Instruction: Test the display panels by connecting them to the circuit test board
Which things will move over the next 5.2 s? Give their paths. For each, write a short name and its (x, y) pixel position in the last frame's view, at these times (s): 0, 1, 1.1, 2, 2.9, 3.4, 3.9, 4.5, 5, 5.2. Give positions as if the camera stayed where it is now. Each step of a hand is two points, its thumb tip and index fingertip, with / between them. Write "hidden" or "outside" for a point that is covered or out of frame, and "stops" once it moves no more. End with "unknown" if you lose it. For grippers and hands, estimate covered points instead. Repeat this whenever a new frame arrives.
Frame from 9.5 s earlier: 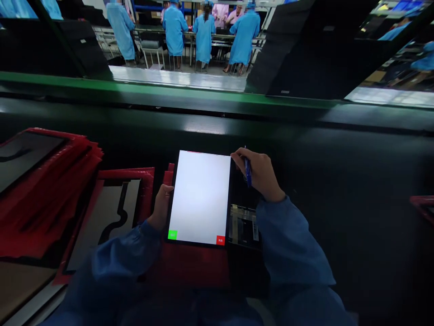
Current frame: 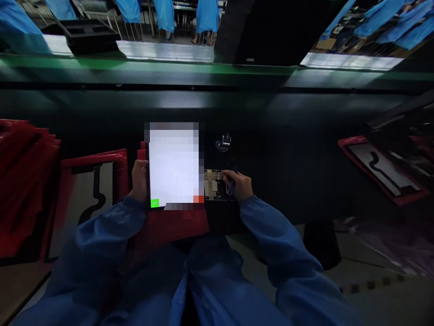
display panel with black ribbon cable: (175, 169) (161, 144) (158, 198) (171, 193) (173, 192) (172, 192) (170, 193) (81, 211) outside outside
blue pen: (232, 186) (225, 181) (223, 163) (239, 165) (211, 194) (215, 186) (218, 183) (218, 184) (215, 185) (201, 215)
red bubble-wrap sleeve: (172, 195) (172, 195) (172, 195) (172, 195) (172, 195) (172, 195) (170, 194) (82, 213) outside outside
orange flex cable: hidden hidden hidden (210, 173) (191, 183) (193, 181) (199, 179) (197, 180) (179, 183) (179, 183)
left hand: (150, 160)/(156, 160) (156, 178)/(150, 166) (143, 188)/(151, 174) (138, 182)/(159, 177) (188, 188)/(189, 187) (169, 177)/(168, 176) (138, 188)/(137, 196) (57, 203)/(53, 213) (109, 171)/(113, 172) (161, 170)/(162, 166)
right hand: (224, 175)/(220, 173) (197, 166)/(198, 169) (197, 172)/(196, 170) (216, 160)/(225, 156) (192, 187)/(202, 183) (194, 179)/(207, 177) (198, 175)/(210, 174) (197, 177)/(208, 175) (222, 182)/(210, 176) (165, 204)/(176, 211)

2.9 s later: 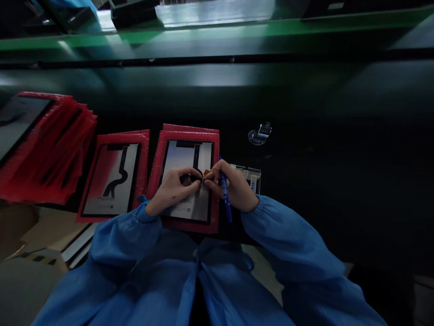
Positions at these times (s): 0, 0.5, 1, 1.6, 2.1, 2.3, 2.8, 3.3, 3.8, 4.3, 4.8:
display panel with black ribbon cable: (186, 181) (186, 181) (183, 182) (105, 183) outside stops
display panel with black ribbon cable: hidden hidden hidden (177, 177) (177, 177) (177, 177) (178, 173) (170, 174) (165, 172) (171, 169) (172, 168)
blue pen: (226, 195) (233, 187) (238, 184) (238, 185) (230, 188) (209, 216) (196, 210) (226, 188) (222, 172) (214, 173) (220, 175)
red bubble-wrap sleeve: (185, 181) (185, 181) (182, 183) (105, 185) outside stops
orange flex cable: (207, 175) (210, 174) (217, 173) (215, 173) (194, 173) (194, 173) (194, 173) (193, 173) (195, 168) (196, 163) (197, 164)
left hand: (200, 182)/(202, 181) (181, 166)/(182, 165) (152, 171)/(151, 179) (86, 173)/(87, 180) (119, 152)/(127, 153) (178, 156)/(180, 152) (182, 154)/(185, 159) (184, 149)/(186, 163) (184, 156)/(177, 163) (191, 163)/(188, 168) (191, 164)/(185, 170)
right hand: (205, 182)/(218, 180) (208, 174)/(225, 174) (214, 170)/(230, 171) (213, 171)/(228, 171) (240, 187)/(227, 175) (173, 194)/(184, 203) (173, 194)/(181, 205) (202, 172)/(203, 172) (195, 170)/(213, 166) (189, 165)/(207, 163) (192, 166)/(209, 165)

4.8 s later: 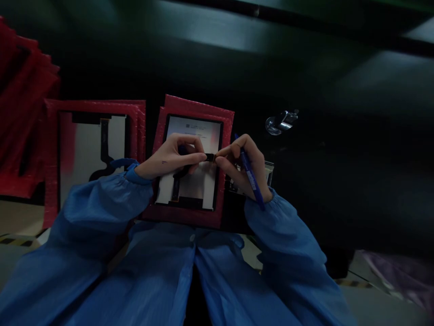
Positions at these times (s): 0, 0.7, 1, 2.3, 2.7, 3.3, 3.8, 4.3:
display panel with black ribbon cable: (189, 163) (190, 163) (190, 163) (215, 169) (210, 128) (186, 113) (193, 124) (199, 133)
blue pen: (250, 174) (248, 175) (245, 176) (228, 215) (247, 257) (276, 184) (273, 179) (276, 193)
orange flex cable: (218, 157) (217, 159) (215, 161) (249, 173) (249, 173) (249, 173) hidden hidden
left hand: (209, 157)/(202, 163) (210, 163)/(203, 165) (212, 167)/(202, 167) (194, 266)/(199, 240) unknown
right hand: (213, 159)/(233, 159) (212, 160)/(233, 161) (210, 162)/(231, 163) (205, 210)/(213, 196) (214, 212)/(208, 192) (268, 164)/(261, 160) (264, 165)/(256, 160) (267, 166)/(265, 156)

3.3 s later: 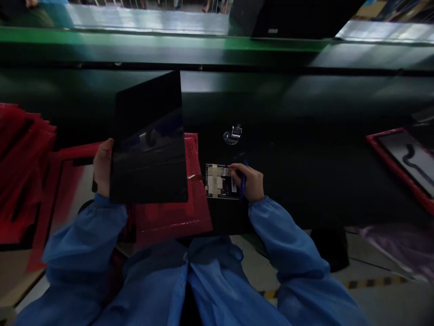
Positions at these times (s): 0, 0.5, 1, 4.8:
display panel with black ribbon cable: (149, 142) (158, 150) (164, 154) (187, 175)
blue pen: (243, 184) (240, 180) (237, 189) (211, 124)
left hand: (114, 138)/(127, 139) (128, 149)/(135, 147) (135, 154)/(142, 157) (158, 160)/(155, 164)
right hand: (232, 168)/(227, 167) (230, 170)/(225, 168) (225, 169)/(222, 162) (196, 114)/(196, 97)

